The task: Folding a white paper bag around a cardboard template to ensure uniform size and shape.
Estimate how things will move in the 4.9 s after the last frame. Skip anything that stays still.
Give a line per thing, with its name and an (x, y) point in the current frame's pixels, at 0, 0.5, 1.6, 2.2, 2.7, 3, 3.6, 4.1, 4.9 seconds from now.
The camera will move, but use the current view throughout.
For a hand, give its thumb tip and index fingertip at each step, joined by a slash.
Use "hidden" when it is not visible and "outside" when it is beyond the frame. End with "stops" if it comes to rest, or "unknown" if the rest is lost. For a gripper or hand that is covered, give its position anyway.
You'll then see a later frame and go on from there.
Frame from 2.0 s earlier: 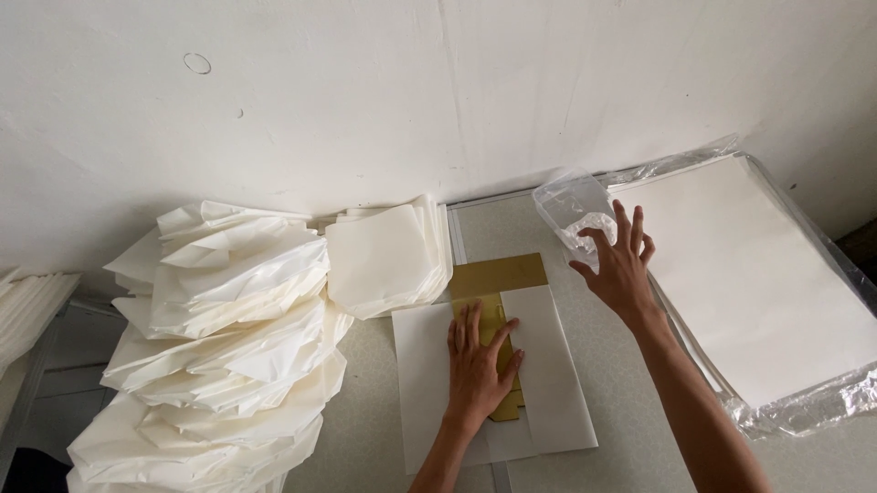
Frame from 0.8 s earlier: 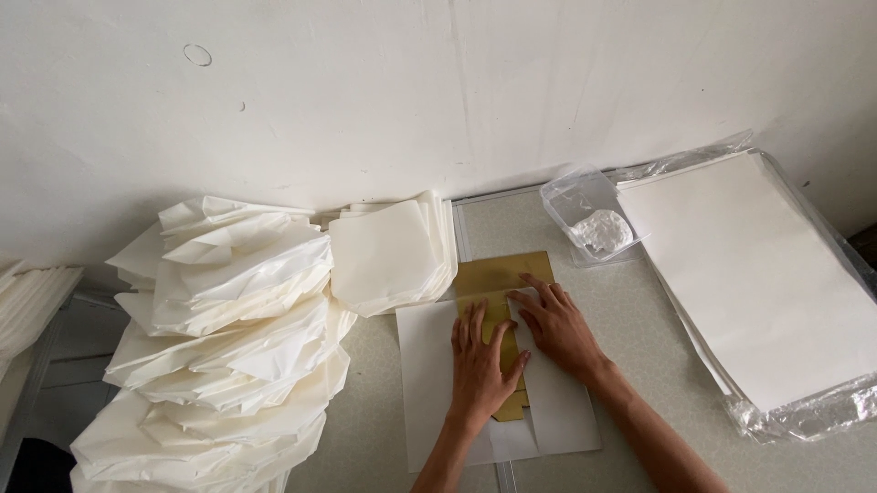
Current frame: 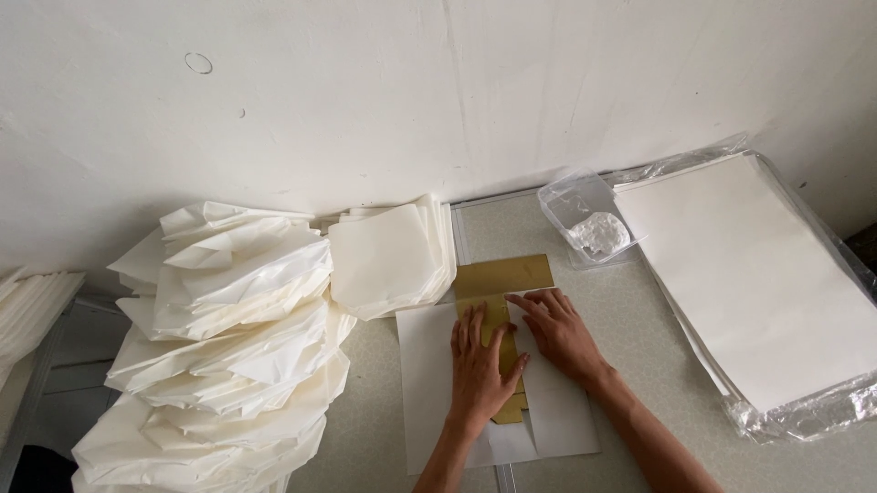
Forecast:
left hand: (527, 352)/(510, 326) (527, 352)/(510, 325) (529, 354)/(498, 325) (530, 354)/(498, 325) (529, 353)/(484, 308) (526, 353)/(486, 307) (533, 371)/(532, 344) (534, 362)/(537, 344) (530, 363)/(533, 338)
right hand: (523, 319)/(511, 295) (519, 320)/(518, 306) (518, 323)/(518, 320) (538, 313)/(517, 309) (523, 329)/(527, 333) (542, 306)/(533, 298) (544, 304)/(538, 286) (583, 269)/(605, 234) (554, 415)/(554, 420)

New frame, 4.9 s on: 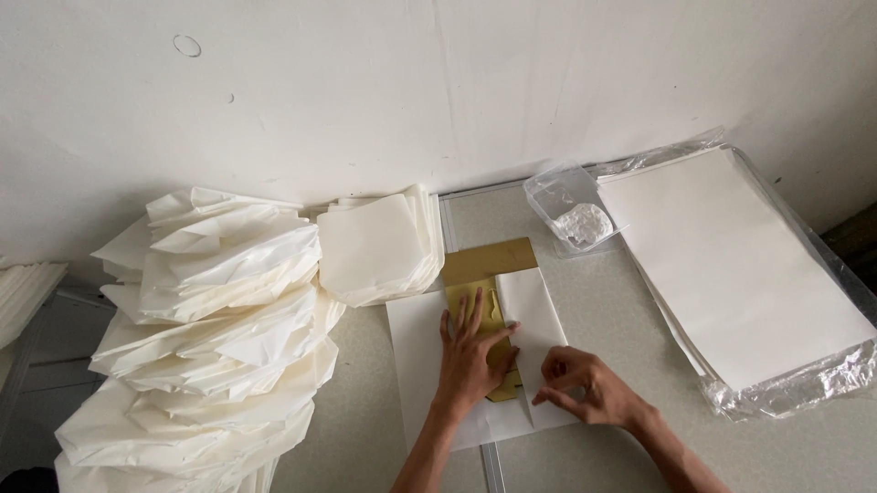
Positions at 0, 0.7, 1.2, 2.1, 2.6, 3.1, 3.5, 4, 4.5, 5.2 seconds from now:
right hand: (538, 397)/(538, 403) (544, 400)/(528, 391) (528, 423)/(508, 360) (526, 386)/(517, 320) (527, 424)/(511, 337) (543, 430)/(534, 408) (562, 397)/(535, 382) (565, 430)/(524, 391) (553, 385)/(533, 365) (541, 392)/(529, 375)

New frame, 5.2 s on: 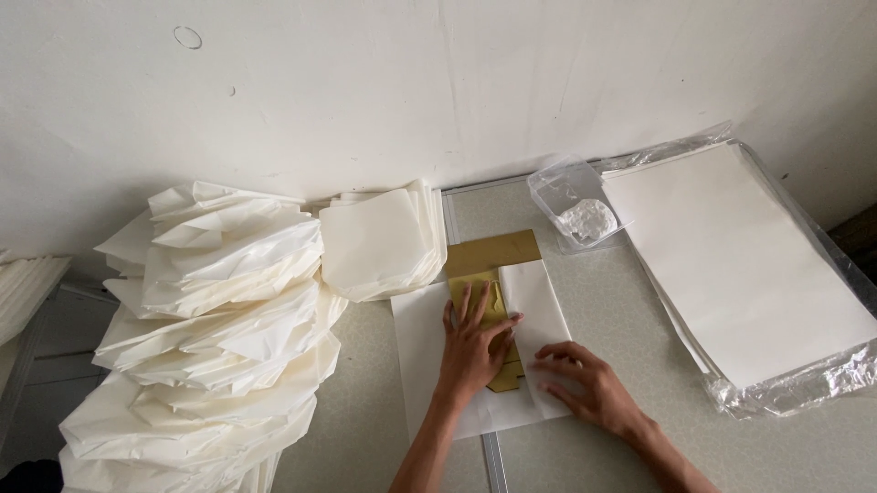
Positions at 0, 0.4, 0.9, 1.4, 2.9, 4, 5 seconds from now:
left hand: (512, 335)/(520, 317) (514, 331)/(522, 317) (516, 330)/(519, 318) (509, 330)/(516, 311) (496, 325)/(510, 303) stops
right hand: (542, 388)/(531, 370) (522, 362)/(525, 308) (524, 417)/(520, 323) (523, 341)/(523, 295) (526, 306)/(517, 288) (569, 248)/(584, 228) (545, 322)/(513, 321)

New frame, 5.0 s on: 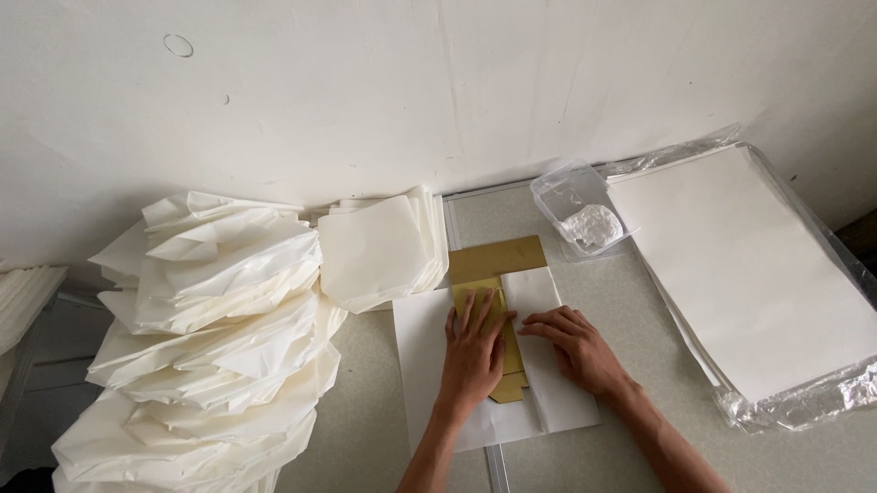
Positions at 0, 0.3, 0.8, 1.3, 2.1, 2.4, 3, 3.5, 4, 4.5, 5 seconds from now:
white paper sheet: (493, 359) (494, 358) (495, 359) (494, 359) (499, 359) (517, 358) (512, 352) (514, 351) (523, 352) stops
gold-brown cardboard template: (504, 311) (505, 311) (506, 313) (503, 312) (503, 312) (503, 312) (502, 313) (504, 260) stops
left hand: (501, 336)/(515, 314) (504, 336)/(512, 315) (501, 337)/(511, 314) (483, 326)/(497, 305) (422, 338)/(417, 360) (457, 322)/(456, 340) (488, 308)/(480, 306) (501, 319)/(499, 325) (514, 321)/(510, 324) (516, 321)/(512, 317) (513, 316)/(513, 317)
right hand: (550, 333)/(517, 332) (558, 347)/(518, 329) (566, 348)/(519, 325) (553, 331)/(537, 296) (527, 385)/(521, 309) (528, 399)/(517, 314) (536, 391)/(524, 313) (546, 359)/(532, 301) (544, 333)/(531, 293) stops

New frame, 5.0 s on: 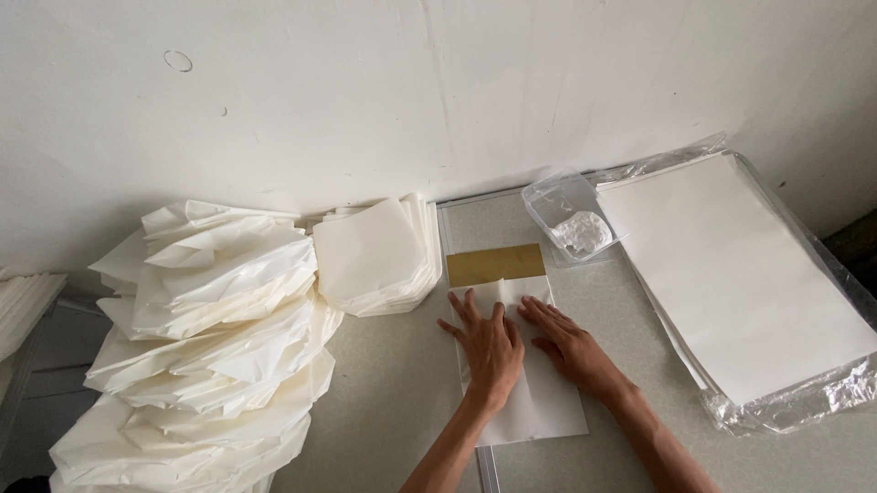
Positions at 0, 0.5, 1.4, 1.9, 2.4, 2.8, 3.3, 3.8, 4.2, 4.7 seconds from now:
gold-brown cardboard template: (496, 264) (496, 264) (498, 322) (499, 323) (491, 272) stops
left hand: (505, 321)/(504, 322) (508, 321)/(508, 321) (405, 325)/(428, 285) (465, 310)/(454, 277) (487, 302)/(484, 290) (483, 288)/(481, 291) (485, 296)/(480, 300) stops
right hand: (534, 339)/(520, 299) (533, 340)/(521, 300) (530, 333)/(520, 292) (530, 336)/(522, 294) (528, 335)/(518, 296) (505, 328)/(512, 287) stops

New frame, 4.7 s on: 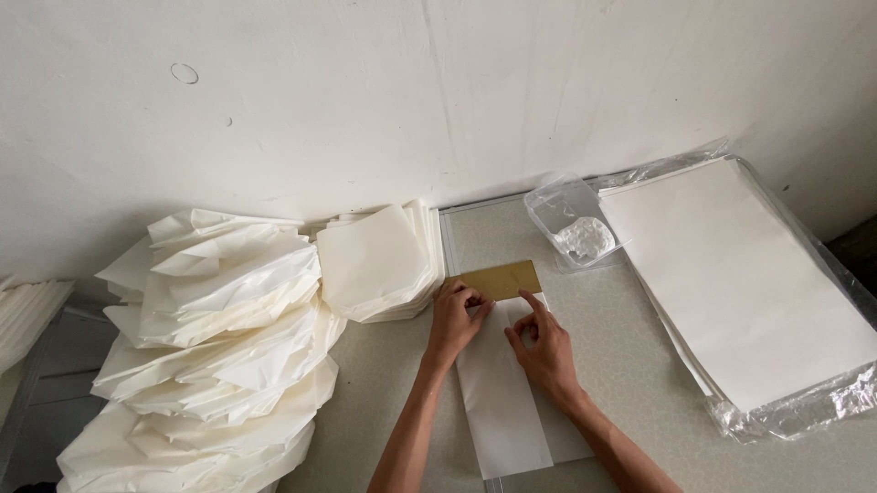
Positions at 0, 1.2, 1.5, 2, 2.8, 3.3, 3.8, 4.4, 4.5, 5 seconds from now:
left hand: (493, 303)/(483, 305) (501, 305)/(487, 285) (502, 301)/(486, 285) (506, 299)/(486, 284) (501, 301)/(486, 283) (468, 313)/(485, 286) (508, 380)/(500, 339) (501, 387)/(503, 348) (502, 388)/(503, 348) (508, 410)/(510, 398)
right hand: (512, 334)/(522, 293) (509, 332)/(514, 296) (508, 331)/(521, 291) (505, 334)/(522, 276) (525, 424)/(529, 338) (540, 412)/(527, 350) (513, 378)/(510, 331) (509, 382)/(510, 331) (507, 386)/(510, 332) (543, 390)/(537, 346)

